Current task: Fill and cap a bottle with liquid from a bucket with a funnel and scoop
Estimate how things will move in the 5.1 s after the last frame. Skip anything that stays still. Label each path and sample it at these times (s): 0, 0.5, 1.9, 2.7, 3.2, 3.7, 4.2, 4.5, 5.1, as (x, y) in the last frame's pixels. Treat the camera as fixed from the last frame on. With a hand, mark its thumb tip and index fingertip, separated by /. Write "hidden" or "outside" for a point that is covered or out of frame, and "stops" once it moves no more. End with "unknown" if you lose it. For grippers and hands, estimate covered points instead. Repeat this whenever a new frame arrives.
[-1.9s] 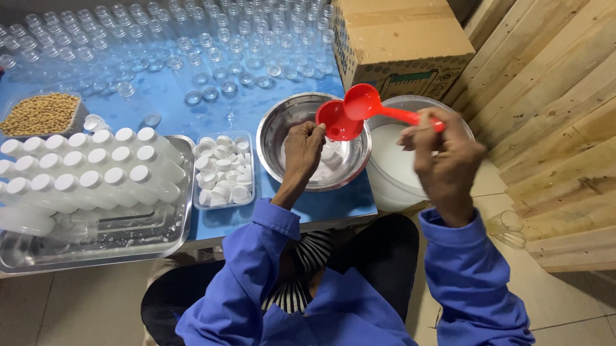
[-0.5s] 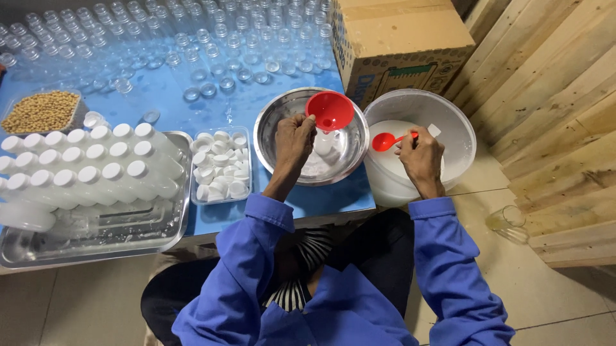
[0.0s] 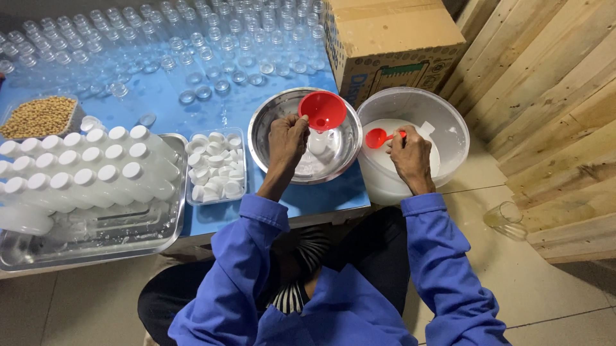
red long-handled scoop: (384, 137) (382, 138) (398, 127) (398, 99) (335, 109) (396, 119) (391, 133) (397, 125) (398, 98)
right hand: (395, 132)/(393, 132) (396, 134)/(393, 133) (409, 131)/(407, 129) (450, 98)/(440, 101) (348, 135)/(350, 127) (416, 118)/(414, 116) (406, 126)/(403, 126) (412, 124)/(410, 124) (453, 94)/(441, 97)

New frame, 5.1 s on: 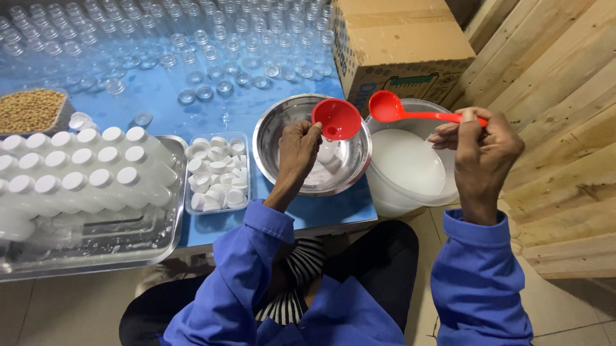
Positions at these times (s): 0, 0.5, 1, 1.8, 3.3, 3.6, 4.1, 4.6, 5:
red long-handled scoop: (412, 114) (356, 121) (402, 142) (404, 138) (402, 112) (401, 142) (399, 142) (403, 136) (411, 131)
right hand: (469, 114)/(456, 115) (371, 148)/(370, 138) (419, 135)/(416, 136) (427, 135)/(423, 135) (430, 129)/(426, 124) (413, 133)/(413, 137) (412, 138)/(409, 136) (421, 134)/(418, 133) (436, 131)/(432, 130)

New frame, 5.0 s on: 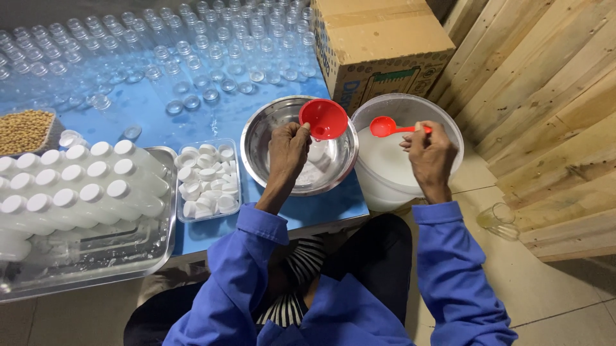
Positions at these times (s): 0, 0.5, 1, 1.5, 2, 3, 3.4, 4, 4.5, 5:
red plastic funnel: (323, 119) (318, 116) (317, 118) (319, 117) (319, 116) (317, 118) (316, 112) (296, 122) (295, 172) (291, 175)
red long-handled scoop: (395, 128) (373, 105) (341, 114) (390, 146) (388, 144) (345, 110) (340, 110) (330, 127) (328, 173) (324, 175)
left hand: (308, 124)/(311, 143) (306, 120)/(310, 139) (306, 120)/(310, 138) (307, 121)/(312, 139) (306, 121)/(310, 139) (306, 120)/(312, 138) (305, 115)/(311, 133) (281, 124)/(288, 144) (296, 171)/(286, 177) (295, 178)/(283, 181)
right hand: (419, 127)/(416, 126) (420, 108)/(411, 107) (362, 140)/(363, 129) (399, 138)/(399, 139) (401, 134)/(399, 135) (363, 135)/(364, 126) (360, 148)/(359, 136) (366, 151)/(363, 144) (351, 178)/(353, 172) (345, 177)/(349, 170)

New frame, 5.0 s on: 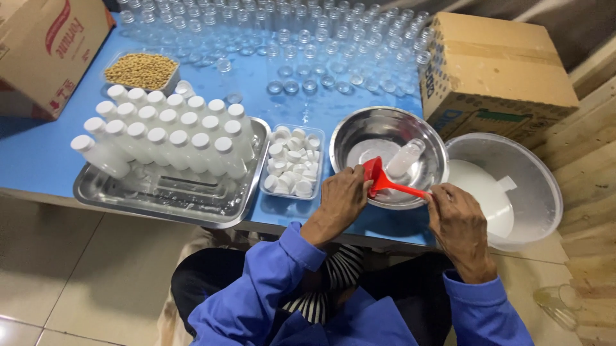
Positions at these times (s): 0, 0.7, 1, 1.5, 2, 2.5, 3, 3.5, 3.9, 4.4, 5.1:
red plastic funnel: (372, 177) (362, 159) stops
red long-handled scoop: (398, 187) (410, 176) stops
clear plastic bottle: (405, 159) (405, 159) (405, 159) (405, 159) (405, 159) (400, 140) (402, 139) (402, 144) (402, 142) (400, 139) (397, 138)
white bottle cap: hidden hidden hidden (305, 121) (414, 122) (416, 131) (408, 131) (408, 134) (408, 132) (401, 128) (397, 130)
left hand: (372, 182)/(358, 180) (298, 154)/(294, 134) (297, 158)/(297, 139) (315, 149)/(302, 124) (403, 150)/(385, 114) (408, 146)/(390, 112) (404, 150)/(392, 113) (406, 150)/(394, 121) (407, 148)/(395, 122) (406, 143)/(395, 119) (398, 144)/(391, 121)
right hand: (424, 196)/(430, 190) (300, 134)/(296, 132) (305, 133)/(303, 130) (304, 123)/(306, 121) (406, 130)/(409, 111) (411, 141)/(406, 122) (405, 138)/(399, 127) (407, 139)/(399, 131) (410, 134)/(402, 126) (403, 130)/(410, 131) (402, 131)/(407, 133)

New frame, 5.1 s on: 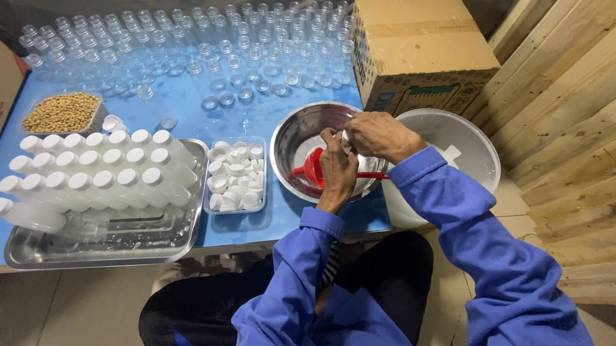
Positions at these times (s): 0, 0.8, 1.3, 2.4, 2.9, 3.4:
clear plastic bottle: (346, 147) (348, 146) (347, 146) (352, 145) (168, 223) (29, 264)
white bottle cap: (346, 136) (345, 136) (346, 136) (359, 124) (195, 179) (20, 244)
left hand: (349, 151)/(337, 131) (352, 154)/(343, 134) (353, 153)/(344, 135) (362, 148)/(350, 123) (200, 206)/(185, 180) (47, 238)/(16, 242)
right hand: (351, 138)/(357, 138) (355, 142)/(358, 142) (357, 141)/(358, 142) (359, 134)/(366, 121) (197, 193)/(208, 176) (103, 257)/(101, 246)

